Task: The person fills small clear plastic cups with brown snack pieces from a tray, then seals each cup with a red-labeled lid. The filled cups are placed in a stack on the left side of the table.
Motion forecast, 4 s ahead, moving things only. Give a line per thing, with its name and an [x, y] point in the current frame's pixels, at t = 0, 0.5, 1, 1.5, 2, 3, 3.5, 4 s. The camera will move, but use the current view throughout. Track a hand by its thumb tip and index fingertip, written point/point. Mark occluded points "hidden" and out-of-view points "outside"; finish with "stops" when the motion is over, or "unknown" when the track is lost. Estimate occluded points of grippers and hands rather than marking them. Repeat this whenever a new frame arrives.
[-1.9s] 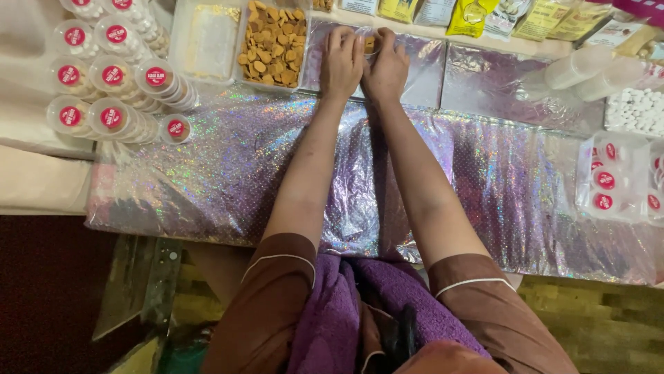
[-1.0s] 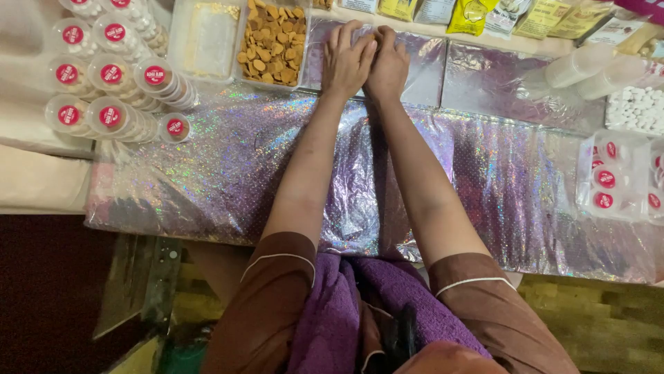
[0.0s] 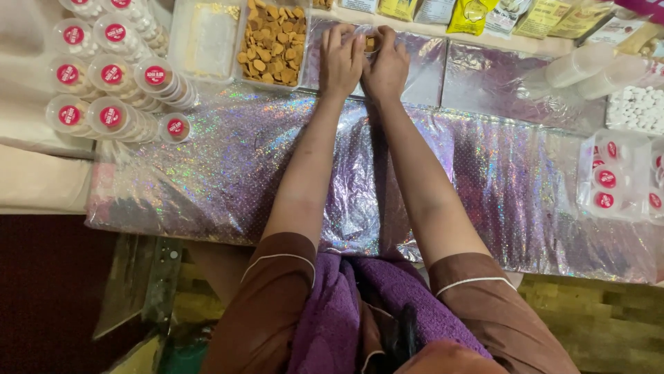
left hand: [361, 37]/[362, 40] [359, 36]/[359, 35] [363, 37]/[367, 34] [360, 36]/[359, 35] [359, 37]/[359, 36] [363, 15]/[359, 6] unknown

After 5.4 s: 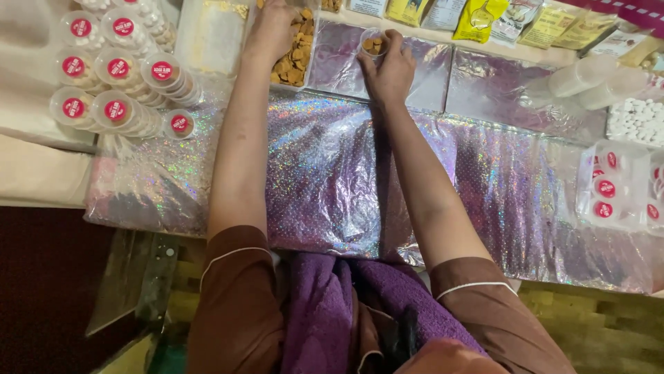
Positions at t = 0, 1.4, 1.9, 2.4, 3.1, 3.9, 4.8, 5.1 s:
handful of brown snack pieces: hidden hidden hidden [294, 19] [296, 16] [298, 13] [369, 32] [380, 42]
left hand: [294, 24]/[301, 18] [284, 25]/[299, 17] [292, 27]/[297, 16] [299, 25]/[297, 15] [300, 21]/[296, 12] [293, 16]/[300, 11] [370, 41]/[371, 25] [377, 48]/[382, 39]
right hand: [358, 53]/[385, 34] [360, 53]/[386, 35] [359, 53]/[385, 34] [359, 52]/[385, 35] [359, 53]/[385, 35] [359, 53]/[385, 34] [362, 55]/[385, 34] [372, 58]/[385, 35]

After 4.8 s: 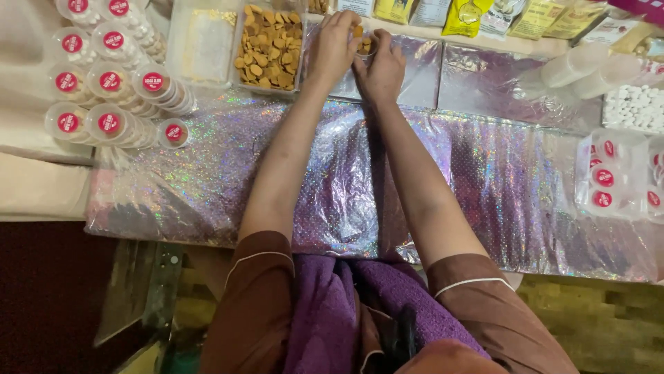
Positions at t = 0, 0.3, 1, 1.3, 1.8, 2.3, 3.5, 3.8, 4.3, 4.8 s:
small clear plastic cup: [364, 45] [370, 47] [381, 50] [379, 49] [377, 47] [378, 49] [439, 57] [483, 63] stops
handful of brown snack pieces: [358, 31] [369, 40] [381, 47] [379, 48] hidden hidden hidden hidden hidden hidden
left hand: [360, 40]/[359, 24] [367, 46]/[371, 37] [375, 50]/[383, 41] [381, 52]/[382, 43] [377, 56]/[370, 33] [381, 57]/[373, 35] [448, 65]/[435, 39] [490, 76]/[482, 51] stops
right hand: [352, 55]/[374, 33] [362, 57]/[374, 34] [377, 58]/[393, 37] [378, 60]/[390, 37] [370, 56]/[389, 35] [382, 60]/[390, 39] [500, 87]/[519, 65] [501, 87]/[525, 64] [504, 91]/[526, 69] unknown

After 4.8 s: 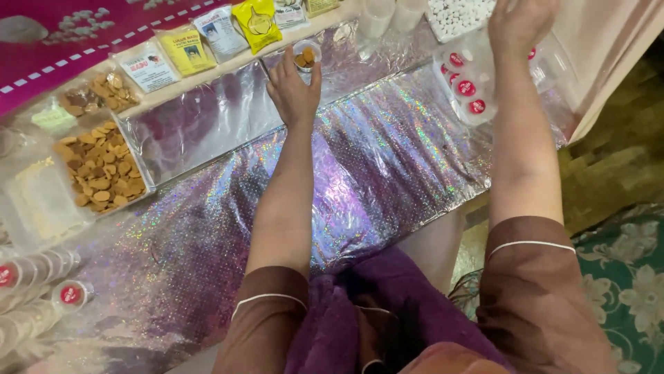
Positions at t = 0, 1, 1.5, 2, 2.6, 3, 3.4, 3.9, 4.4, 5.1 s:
small clear plastic cup: [305, 56] [308, 54] [307, 53] [303, 51] [305, 48] [303, 48] [304, 48] [263, 68] [206, 107] [211, 103]
clear lid with red label: hidden [516, 36] [517, 10] [422, 25] [302, 44] [301, 44] [302, 44] [261, 66] [205, 104] [210, 101]
left hand: [317, 63]/[290, 47] [320, 61]/[293, 45] [320, 60]/[292, 44] [315, 57]/[288, 42] [298, 58]/[284, 40] [301, 64]/[286, 39] [300, 64]/[287, 42] [245, 76]/[253, 65] [198, 105]/[205, 96] [198, 100]/[211, 94]

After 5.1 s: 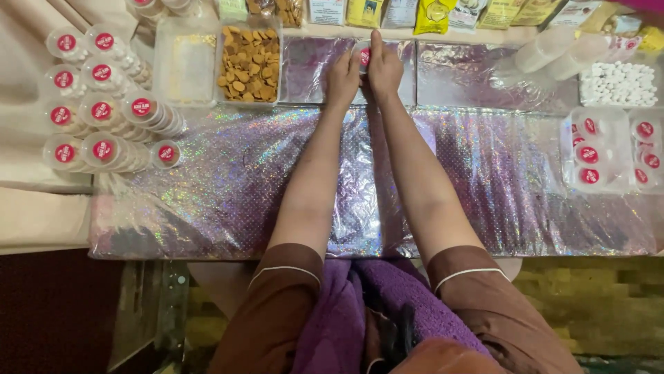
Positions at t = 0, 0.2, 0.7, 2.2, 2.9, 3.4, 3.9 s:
left hand: [357, 51]/[364, 52] [359, 44]/[363, 54] [359, 38]/[366, 50] [360, 45]/[364, 45] [361, 37]/[366, 42] [362, 36]/[368, 60] [373, 49]/[363, 67]

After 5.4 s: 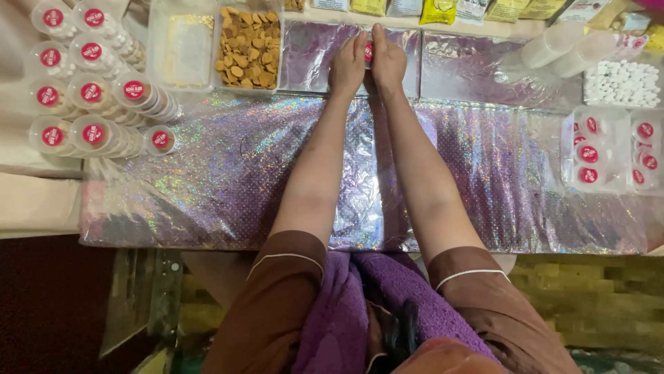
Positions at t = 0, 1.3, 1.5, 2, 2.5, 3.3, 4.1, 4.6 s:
small clear plastic cup: [368, 53] [370, 49] [373, 46] [379, 40] [377, 39] [368, 46] stops
clear lid with red label: [368, 51] [370, 47] [373, 43] [380, 37] [378, 36] [368, 43] stops
left hand: [362, 33]/[368, 36] [360, 36]/[366, 37] [358, 36]/[366, 35] [366, 40]/[369, 50] [364, 39]/[367, 40] [353, 35]/[360, 32] [354, 33]/[361, 35] [356, 38]/[361, 28]
right hand: [378, 25]/[379, 60] [388, 28]/[375, 58] [392, 28]/[373, 53] [401, 26]/[380, 53] [396, 28]/[374, 44] [385, 28]/[366, 39] [384, 30]/[372, 53] [384, 34]/[377, 31]

